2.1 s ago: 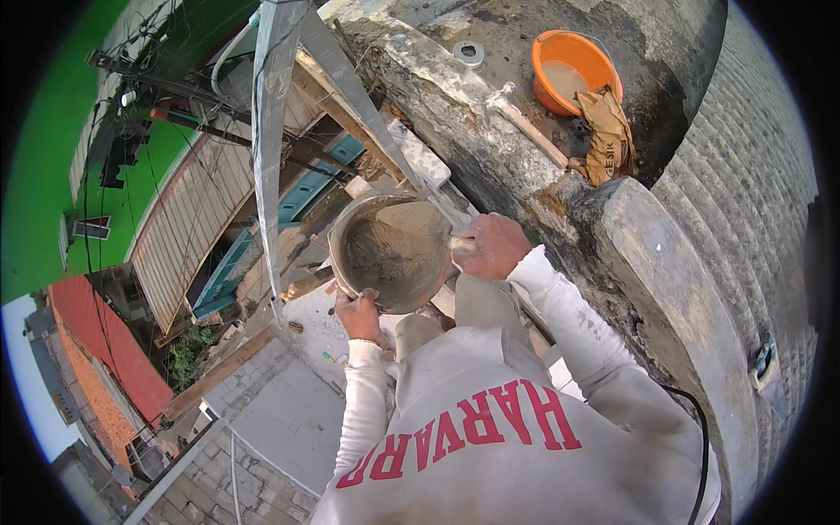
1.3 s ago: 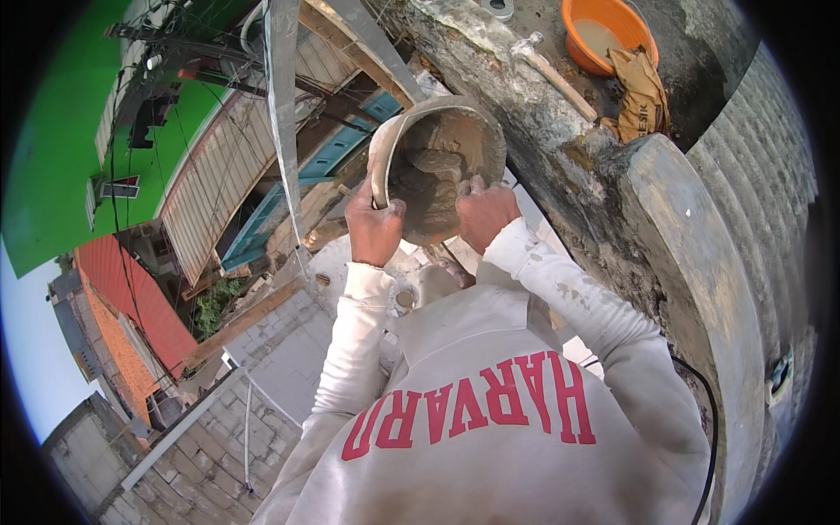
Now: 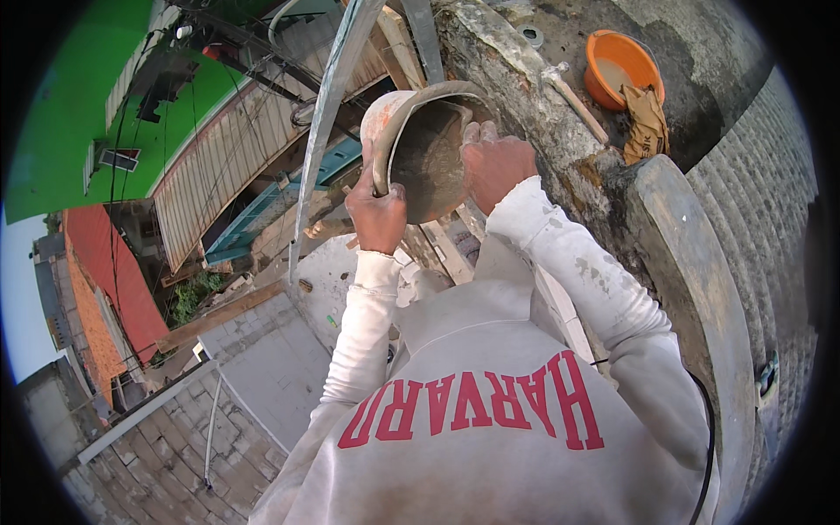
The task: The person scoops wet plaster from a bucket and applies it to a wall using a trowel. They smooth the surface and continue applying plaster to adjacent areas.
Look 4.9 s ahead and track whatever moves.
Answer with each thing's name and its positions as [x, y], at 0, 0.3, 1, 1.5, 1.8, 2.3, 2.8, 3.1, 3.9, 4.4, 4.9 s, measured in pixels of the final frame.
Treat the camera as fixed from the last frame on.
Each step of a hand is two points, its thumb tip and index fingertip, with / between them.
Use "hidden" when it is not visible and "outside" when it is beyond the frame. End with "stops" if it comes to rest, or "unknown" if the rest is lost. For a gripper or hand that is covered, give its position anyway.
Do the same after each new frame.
plaster-coated pale orange bucket: [427, 151] [428, 133] [405, 162] [345, 248] [359, 238] [428, 181] [455, 152] [447, 145] [427, 147] [423, 139] [422, 135]
wooden-handled trowel: [459, 129] [463, 152] [480, 106] outside outside [456, 177] [465, 173] [453, 167] [430, 118] [444, 150] [446, 146]
left hand: [393, 190]/[375, 148] [388, 185]/[381, 124] [382, 204]/[372, 190] [332, 288]/[319, 274] [344, 280]/[332, 268] [394, 209]/[392, 193] [412, 173]/[407, 142] [400, 166]/[396, 133] [393, 165]/[389, 136] [387, 167]/[377, 138] [387, 167]/[376, 136]
right hand: [474, 169]/[478, 158] [477, 150]/[496, 169] [505, 112]/[512, 141] outside/[467, 0] [453, 6]/[460, 8] [471, 210]/[474, 209] [481, 206]/[488, 201] [473, 199]/[473, 183] [472, 163]/[475, 147] [464, 184]/[468, 180] [466, 175]/[470, 174]

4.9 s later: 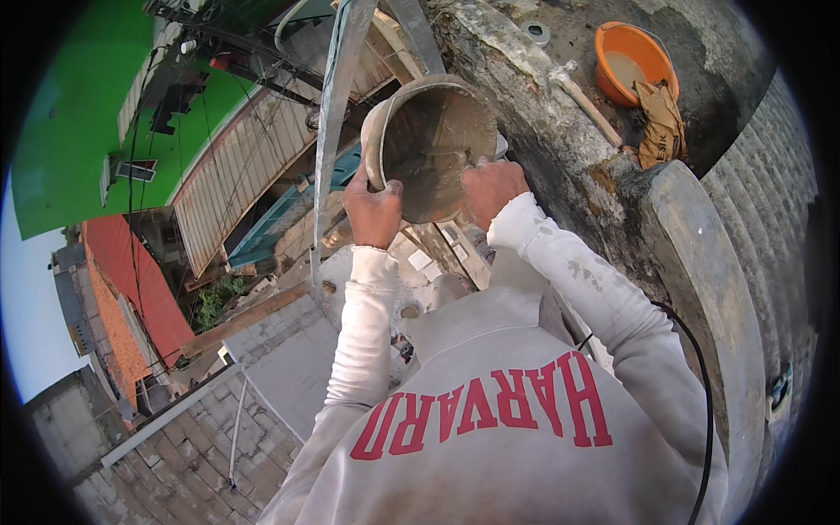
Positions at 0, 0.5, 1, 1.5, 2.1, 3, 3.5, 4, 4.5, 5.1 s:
plaster-coated pale orange bucket: [428, 148] [427, 138] [439, 147] [363, 258] [360, 335] [370, 301] [374, 309] [378, 302] [389, 299] [391, 291]
wooden-handled trowel: [454, 157] [463, 159] [442, 178] [500, 49] outside outside [478, 66] [470, 101] [468, 98] [462, 95]
left hand: [394, 183]/[381, 152] [388, 187]/[375, 135] [405, 199]/[395, 181] [352, 296]/[341, 286] [356, 371]/[349, 364] [359, 338]/[352, 330] [362, 346]/[355, 335] [365, 336]/[357, 325] [377, 327]/[368, 319] [378, 321]/[371, 312]
right hand: [475, 187]/[479, 186] [477, 165]/[488, 169] [474, 197]/[467, 212] [511, 75]/[504, 74] [446, 2]/outside [450, 27]/[462, 17] [477, 71]/[484, 66] [470, 112]/[475, 118] [464, 117]/[470, 112] [470, 120]/[471, 118]

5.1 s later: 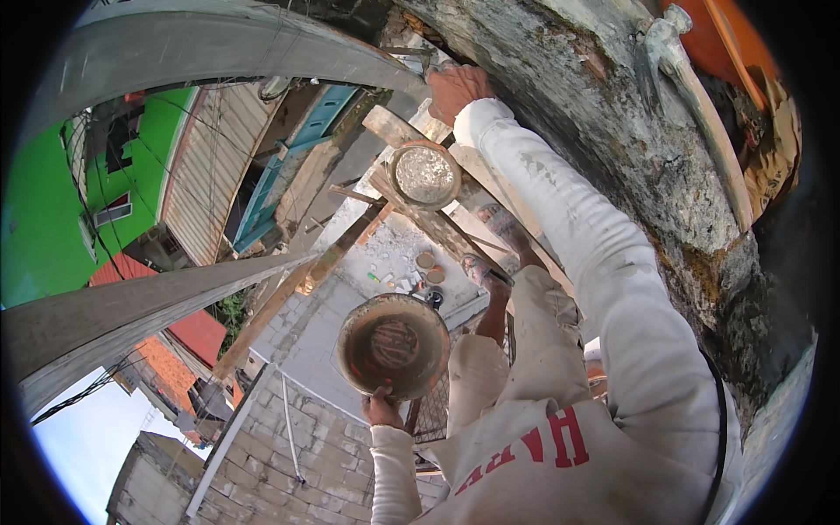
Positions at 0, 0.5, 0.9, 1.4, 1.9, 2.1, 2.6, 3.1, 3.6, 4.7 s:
plaster-coated pale orange bucket: [392, 346] [402, 338] [405, 334] [408, 328] [411, 323] [412, 323] [412, 314] [413, 312] [423, 316] [418, 325]
wooden-handled trowel: [420, 55] [429, 36] [422, 44] [409, 38] [429, 47] [452, 62] [431, 40] [421, 33] [423, 30] [579, 171]
left hand: [387, 391]/[377, 377] [392, 381]/[382, 368] [395, 377]/[387, 364] [397, 371]/[388, 358] [400, 366]/[392, 354] [402, 364]/[393, 352] [400, 357]/[392, 345] [403, 354]/[394, 342] [411, 356]/[402, 344] [419, 363]/[411, 355]
right hand: [444, 95]/[444, 89] [428, 74]/[436, 67] [423, 83]/[440, 67] [421, 71]/[431, 54] [440, 93]/[445, 81] [453, 109]/[464, 94] [443, 82]/[442, 76] [427, 78]/[431, 68] [426, 69]/[431, 63] [601, 224]/[603, 196]

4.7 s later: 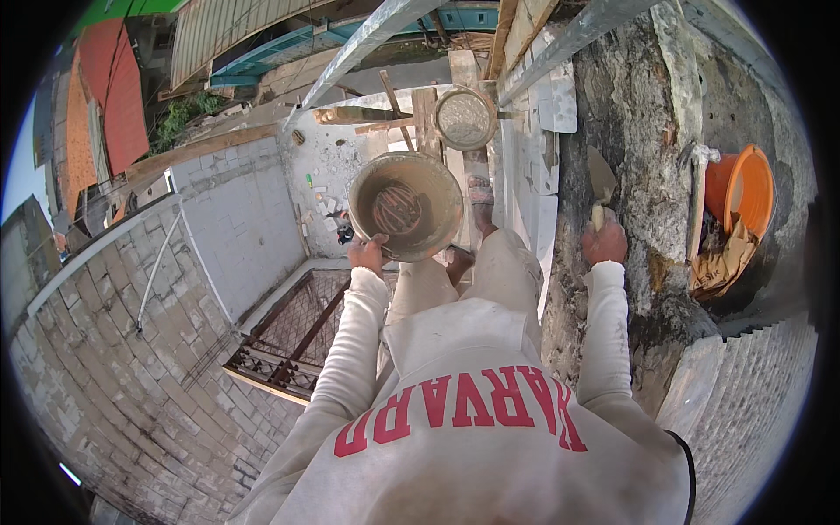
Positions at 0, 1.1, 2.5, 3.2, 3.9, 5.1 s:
plaster-coated pale orange bucket: [404, 206] [378, 344] hidden hidden hidden hidden
wooden-handled trowel: [600, 186] [577, 197] [534, 263] [539, 227] [543, 162] [494, 151]
left hand: [383, 237]/[376, 228] [387, 357]/[396, 353] [399, 336]/[405, 332] [427, 364]/[425, 369] [446, 326]/[418, 338] [442, 321]/[417, 333]
right hand: [591, 225]/[602, 212] [599, 229]/[603, 210] [536, 303]/[549, 289] [534, 259]/[546, 252] [529, 169]/[527, 173] [490, 174]/[500, 173]

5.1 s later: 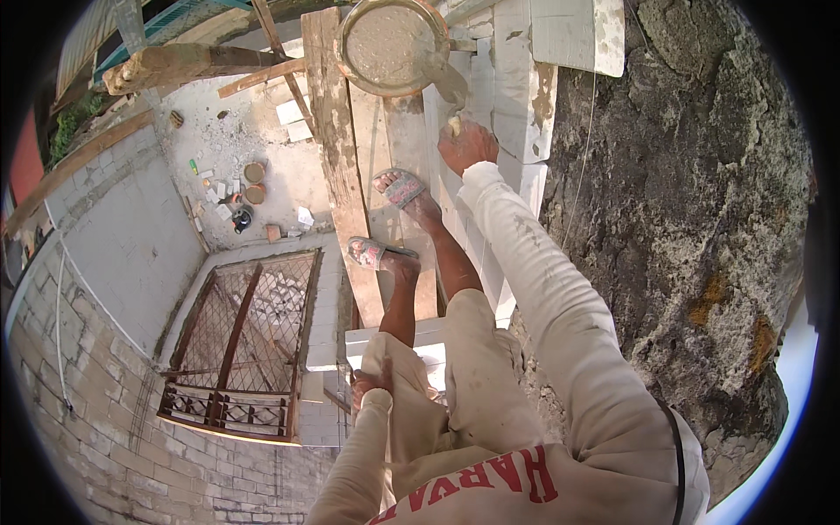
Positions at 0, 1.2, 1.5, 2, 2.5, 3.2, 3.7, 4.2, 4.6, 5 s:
wooden-handled trowel: [450, 94] [425, 77] [433, 95] [507, 194] [500, 228] [406, 178] [383, 182] [533, 145] [546, 173] [532, 236]
full orange plaster bucket with wire handle: [391, 45] [392, 60] [392, 69] [405, 86] [372, 151] stops
left hand: [391, 360]/[357, 376] outside outside [403, 75]/[387, 77] [376, 152]/[364, 164] [317, 148]/[300, 135] [357, 364]/[351, 360] [361, 371]/[346, 364] [349, 367]/[334, 362] [347, 368]/[334, 361]
right hand: [445, 133]/[459, 129] [428, 106]/[435, 92] [450, 134]/[456, 117] [497, 233]/[506, 221] [491, 268]/[499, 257] [419, 221]/[431, 208] [391, 201]/[393, 209] [520, 177]/[514, 188] [523, 195]/[533, 197] [507, 254]/[512, 258]

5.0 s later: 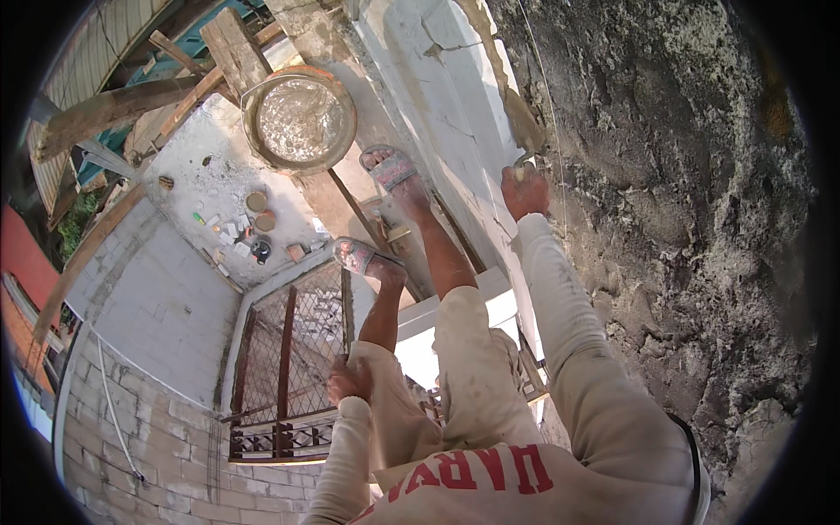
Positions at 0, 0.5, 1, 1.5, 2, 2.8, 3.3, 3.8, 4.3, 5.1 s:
wooden-handled trowel: [526, 134] [315, 113] [466, 145] [524, 157] outside [413, 115] [339, 130] outside outside [337, 79]
left hand: [362, 361]/[348, 357] [366, 366]/[352, 364] [363, 364]/[351, 365] [362, 362]/[348, 360] [368, 363]/[358, 364] [383, 361]/[371, 365] [390, 359]/[377, 363] [385, 354]/[375, 353] [391, 406]/[390, 415] [428, 389]/[429, 387]
right hand: [504, 166]/[514, 170] [321, 142]/[331, 141] [466, 197]/[476, 208] [515, 190]/[524, 189] [471, 30]/[490, 34] [429, 163]/[442, 149] [355, 155]/[372, 157] [597, 9]/outside outside [376, 67]/[374, 49]

